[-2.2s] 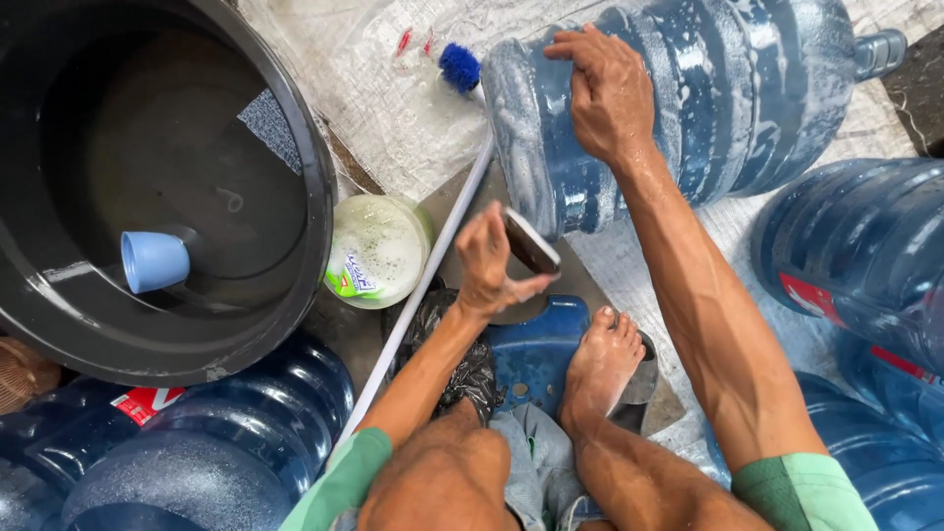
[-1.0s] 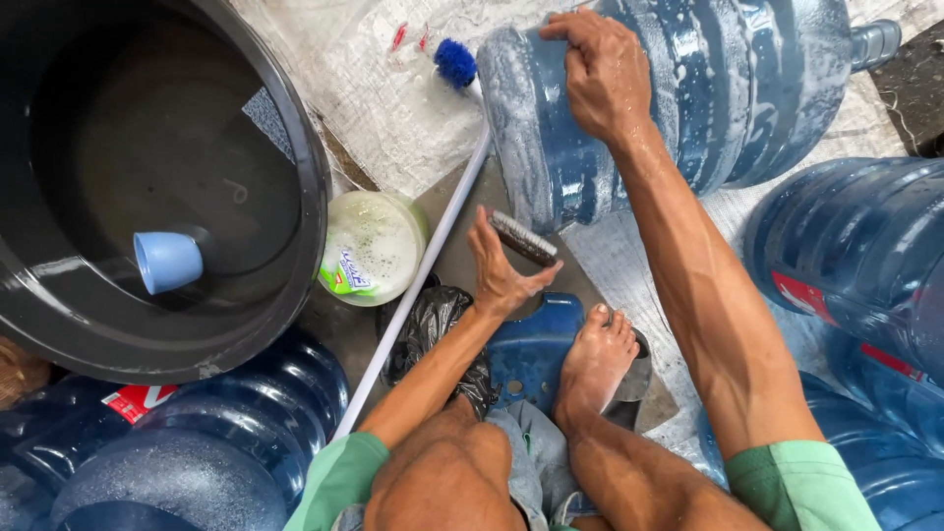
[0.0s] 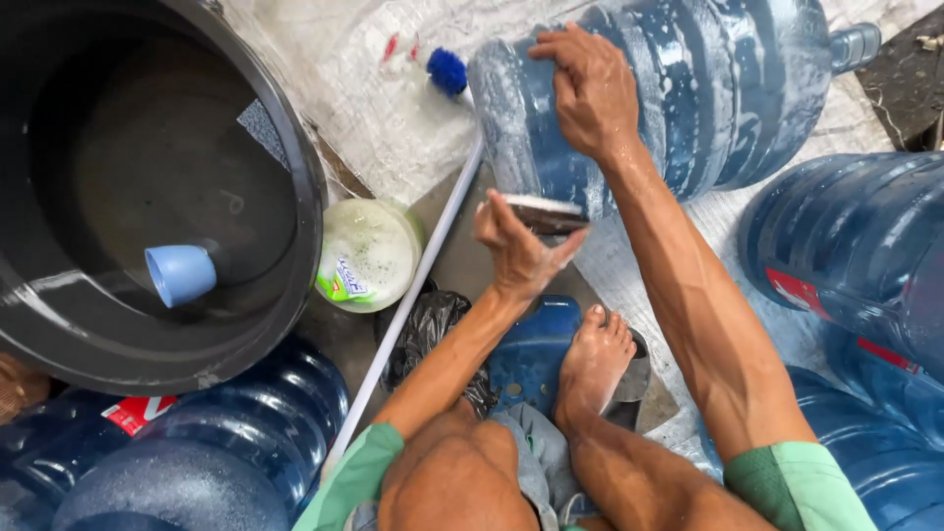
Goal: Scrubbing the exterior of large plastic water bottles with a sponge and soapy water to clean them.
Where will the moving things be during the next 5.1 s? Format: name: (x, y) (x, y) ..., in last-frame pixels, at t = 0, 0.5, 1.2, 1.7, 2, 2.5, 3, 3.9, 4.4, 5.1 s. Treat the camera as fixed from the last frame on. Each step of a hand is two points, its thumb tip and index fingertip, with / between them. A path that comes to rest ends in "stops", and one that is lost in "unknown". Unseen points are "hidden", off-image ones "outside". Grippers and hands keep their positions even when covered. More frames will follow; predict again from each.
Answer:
large soapy blue water bottle: (656, 100) (667, 105) (664, 160) (645, 127) (590, 85) (647, 110) (637, 94) (619, 88) (640, 104) (653, 128)
dark hand scrub brush with white bristles: (540, 215) (526, 189) (516, 113) (477, 131) (437, 184) (497, 202) (502, 212) (505, 216) (532, 246) (500, 207)
left hand: (585, 234)/(495, 200) (568, 187)/(474, 128) (546, 125)/(518, 72) (478, 131)/(498, 110) (442, 182)/(429, 145) (516, 199)/(504, 174) (531, 219)/(506, 179) (531, 220)/(470, 173) (565, 265)/(498, 209) (525, 205)/(467, 150)
right hand: (564, 57)/(532, 43) (573, 98)/(543, 76) (592, 228)/(581, 194) (592, 248)/(570, 218) (605, 210)/(603, 159) (649, 229)/(703, 189) (632, 223)/(697, 178) (598, 200)/(660, 163) (556, 127)/(562, 79) (592, 197)/(594, 153)

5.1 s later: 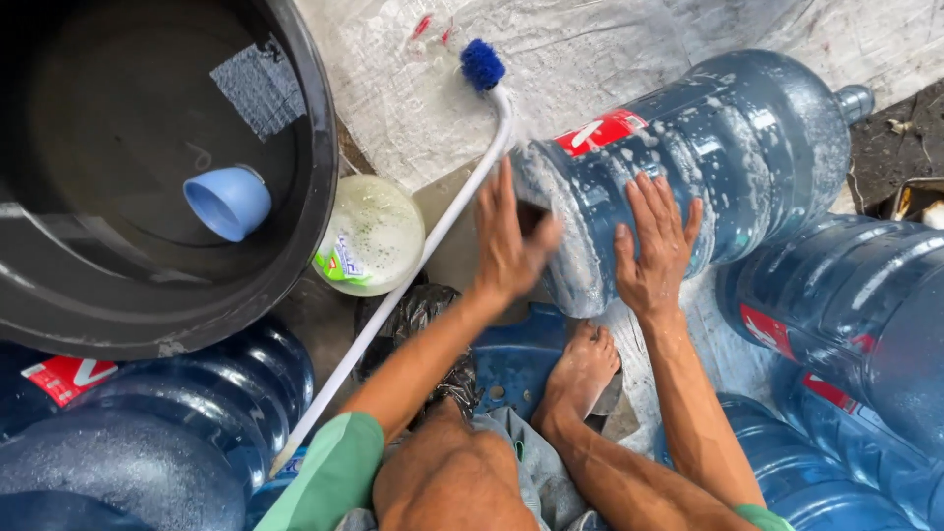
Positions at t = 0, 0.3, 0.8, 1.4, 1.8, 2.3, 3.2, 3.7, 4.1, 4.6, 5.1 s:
large soapy blue water bottle: (690, 170) (682, 174) (687, 164) (695, 165) (691, 98) (695, 88) (714, 101) (713, 93) (711, 88) (732, 134) (703, 107)
dark hand scrub brush with white bristles: (529, 220) (569, 237) (583, 235) (513, 158) (540, 142) (528, 155) (536, 180) (608, 242) (616, 200) (536, 149) (554, 164)
left hand: (559, 223)/(503, 157) (598, 248)/(586, 175) (609, 255)/(618, 187) (524, 141)/(539, 130) (563, 147)/(547, 91) (554, 169)/(541, 136) (554, 178)/(529, 159) (627, 241)/(565, 189) (636, 224)/(615, 151) (541, 124)/(549, 116) (586, 181)/(570, 108)
right hand: (618, 225)/(628, 184) (618, 232)/(628, 191) (623, 232)/(624, 191) (690, 272)/(720, 248) (713, 216)/(703, 192) (647, 181)/(735, 147) (635, 182)/(724, 156) (639, 192)/(732, 167) (642, 204)/(731, 178) (744, 233)/(754, 227) (695, 232)/(667, 208)

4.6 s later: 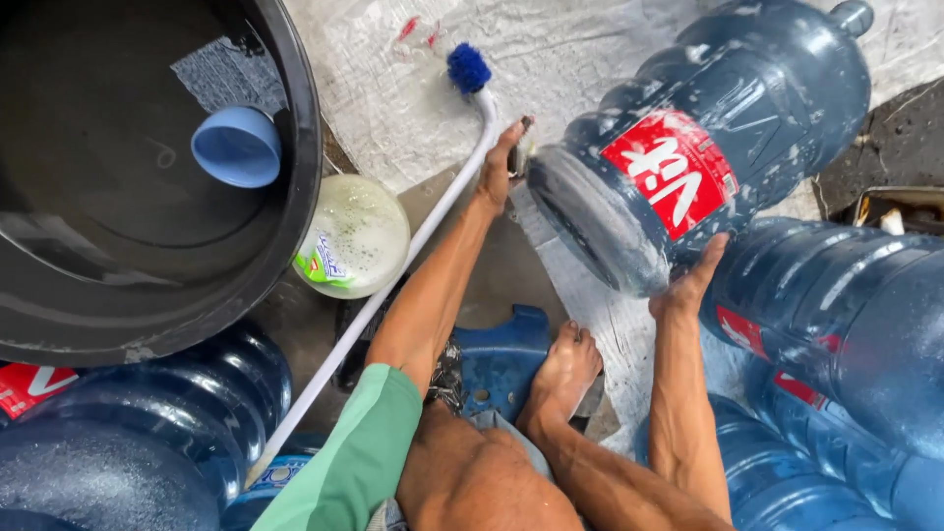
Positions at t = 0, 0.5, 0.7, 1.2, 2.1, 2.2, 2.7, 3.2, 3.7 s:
large soapy blue water bottle: (705, 140) (679, 113) (674, 114) (676, 106) (681, 120) (683, 123) (678, 119) (676, 119) (686, 138)
dark hand scrub brush with white bristles: (518, 152) (537, 165) (575, 227) (565, 190) (530, 194) (516, 156) (584, 202) (635, 165) (545, 127)
left hand: (523, 127)/(530, 120) (567, 182)/(552, 110) (608, 250)/(596, 171) (591, 205)/(576, 137) (568, 214)/(508, 163) (547, 175)/(502, 127) (604, 220)/(598, 153) (665, 179)/(665, 119) (565, 110)/(557, 97)
right hand: (717, 235)/(726, 230) (671, 235)/(644, 212) (654, 208)/(699, 201) (613, 190)/(714, 176) (610, 197)/(718, 194) (607, 196)/(717, 193) (619, 218)/(721, 201) (609, 201)/(710, 179) (654, 247)/(730, 214)

